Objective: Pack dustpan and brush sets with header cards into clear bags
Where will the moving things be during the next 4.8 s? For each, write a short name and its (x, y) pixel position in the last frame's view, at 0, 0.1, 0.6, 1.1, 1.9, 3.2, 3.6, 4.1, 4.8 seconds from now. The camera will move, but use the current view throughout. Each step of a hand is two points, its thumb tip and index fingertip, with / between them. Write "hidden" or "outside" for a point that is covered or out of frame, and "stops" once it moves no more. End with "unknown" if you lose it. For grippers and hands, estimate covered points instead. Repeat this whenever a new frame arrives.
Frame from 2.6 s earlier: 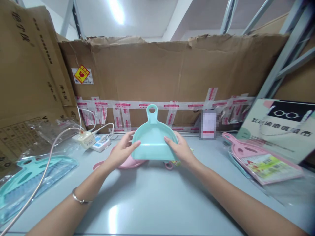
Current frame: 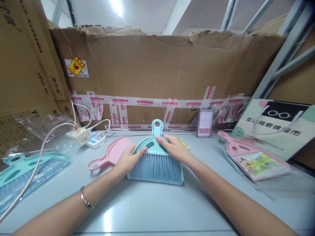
teal dustpan: (156, 157) (156, 158) (155, 156) (147, 149) (146, 148) (145, 142) (141, 134) (156, 140) (156, 139)
teal hand brush: (156, 155) (156, 156) (155, 154) (147, 147) (146, 145) (144, 138) (139, 131) (154, 135) (155, 135)
yellow-green header card: (185, 144) (185, 144) (185, 144) (181, 152) (199, 123) (148, 145) (147, 136) (159, 144) (160, 141)
left hand: (148, 147)/(149, 147) (149, 148)/(148, 148) (148, 149)/(148, 146) (141, 142)/(139, 142) (140, 141)/(138, 139) (142, 143)/(137, 138) (137, 138)/(131, 131) (80, 111)/(77, 113) (26, 96)/(27, 99)
right hand: (156, 136)/(160, 143) (156, 137)/(161, 146) (156, 139)/(157, 144) (184, 145)/(189, 142) (198, 121)/(205, 123) (161, 137)/(168, 141) (157, 141)/(162, 141) (159, 141)/(160, 137) (160, 140)/(162, 136)

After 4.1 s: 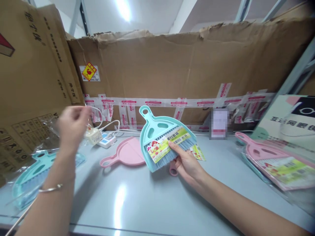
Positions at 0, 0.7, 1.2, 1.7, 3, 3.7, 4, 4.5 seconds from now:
teal dustpan: (165, 140) (166, 140) (157, 151) (158, 149) (161, 145) (154, 143) (155, 145) (152, 140)
teal hand brush: (163, 136) (164, 135) (156, 147) (157, 145) (160, 141) (153, 139) (154, 140) (152, 137)
yellow-green header card: (168, 144) (169, 142) (164, 152) (166, 150) (166, 148) (158, 147) (158, 147) (155, 140)
clear plastic bag: hidden (53, 102) (121, 101) (135, 113) (153, 128) (150, 129) (152, 131) (150, 131)
left hand: (93, 113)/(91, 114) (50, 100)/(50, 102) (116, 111)/(114, 117) (125, 124)/(126, 126) (155, 149)/(150, 139) (147, 143)/(142, 138) (146, 142)/(143, 139) (142, 139)/(140, 137)
right hand: (168, 142)/(170, 137) (170, 141)/(171, 136) (164, 148)/(164, 145) (165, 146)/(163, 142) (166, 148)/(168, 141) (168, 142)/(166, 139) (168, 141)/(167, 141) (164, 152)/(163, 145)

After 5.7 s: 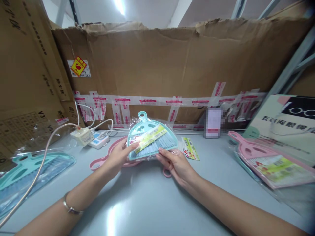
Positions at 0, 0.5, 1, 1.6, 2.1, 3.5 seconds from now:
yellow-green header card: (149, 138) (148, 134) (141, 127) (143, 133) (147, 131) (151, 138)
clear plastic bag: (150, 139) (151, 145) (147, 141) (147, 144) (149, 135) (151, 138)
left hand: (141, 143)/(139, 139) (141, 143)/(139, 141) (130, 139)/(131, 138) (135, 140)/(132, 132) (140, 153)/(135, 126) (141, 150)/(139, 139)
right hand: (158, 148)/(162, 151) (157, 147)/(157, 158) (181, 137)/(165, 126) (163, 153)/(163, 143) (169, 140)/(174, 145) (169, 144)/(174, 127)

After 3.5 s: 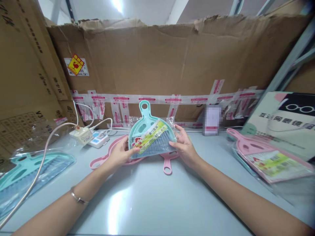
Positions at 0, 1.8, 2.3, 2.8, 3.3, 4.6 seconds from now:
teal dustpan: (150, 134) hidden hidden (269, 159) stops
teal hand brush: (149, 132) hidden hidden (266, 155) stops
yellow-green header card: (151, 136) hidden hidden (272, 162) stops
clear plastic bag: (151, 136) hidden hidden (271, 161) stops
pink dustpan: (118, 150) (118, 150) (123, 151) (122, 150) (140, 168) (149, 150)
left hand: (141, 148)/(138, 138) (136, 142)/(134, 132) (125, 137)/(129, 138) (105, 154)/(110, 157) (123, 147)/(124, 155) (141, 145)/(141, 145)

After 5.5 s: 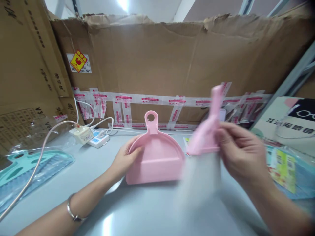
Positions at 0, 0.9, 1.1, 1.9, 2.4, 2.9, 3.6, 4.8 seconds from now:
pink dustpan: (155, 156) (159, 152) (160, 154) (156, 156) (156, 156) (156, 156) (152, 148) (157, 146)
pink brush with white bristles: hidden (165, 149) (163, 151) (158, 155) (158, 156) (157, 156) (153, 147) (159, 145)
yellow-green header card: (187, 142) (187, 142) (187, 142) (187, 142) (193, 151) (180, 149) (162, 153) (165, 153)
left hand: (144, 145)/(145, 137) (153, 140)/(154, 133) (153, 141)/(155, 135) (149, 145)/(149, 138) (149, 145)/(149, 138) (148, 145)/(148, 138) (145, 140)/(143, 135) (151, 148)/(144, 133)

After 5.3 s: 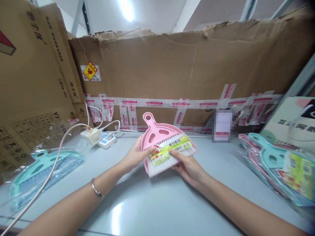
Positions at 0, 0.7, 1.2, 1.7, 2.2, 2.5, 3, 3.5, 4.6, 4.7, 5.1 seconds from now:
pink dustpan: (164, 146) (167, 147) (172, 142) (170, 143) (181, 132) (188, 144) (195, 138) (195, 138) (174, 171) (172, 166) (174, 166)
pink brush with white bristles: (163, 142) (165, 143) (170, 138) (169, 139) (180, 129) (186, 140) (193, 135) (193, 135) (171, 166) (170, 162) (172, 162)
yellow-green header card: (170, 150) (172, 148) (178, 144) (176, 144) (189, 135) (195, 145) (203, 140) (203, 140) (181, 163) stops
clear plastic bag: hidden (51, 136) (51, 136) (74, 129) (112, 117) (141, 156) (146, 161) (146, 161) (144, 134) (148, 137) (163, 139)
left hand: (156, 146)/(152, 133) (66, 136)/(47, 141) (66, 114)/(48, 113) unknown
right hand: (169, 150)/(168, 145) (171, 148)/(171, 144) (176, 146)/(176, 139) (174, 145)/(174, 140) (186, 137)/(186, 131) (191, 147)/(191, 141) (198, 142)/(199, 133) (198, 143)/(199, 133) (182, 161)/(176, 156) (181, 159)/(175, 154) (179, 160)/(174, 155)

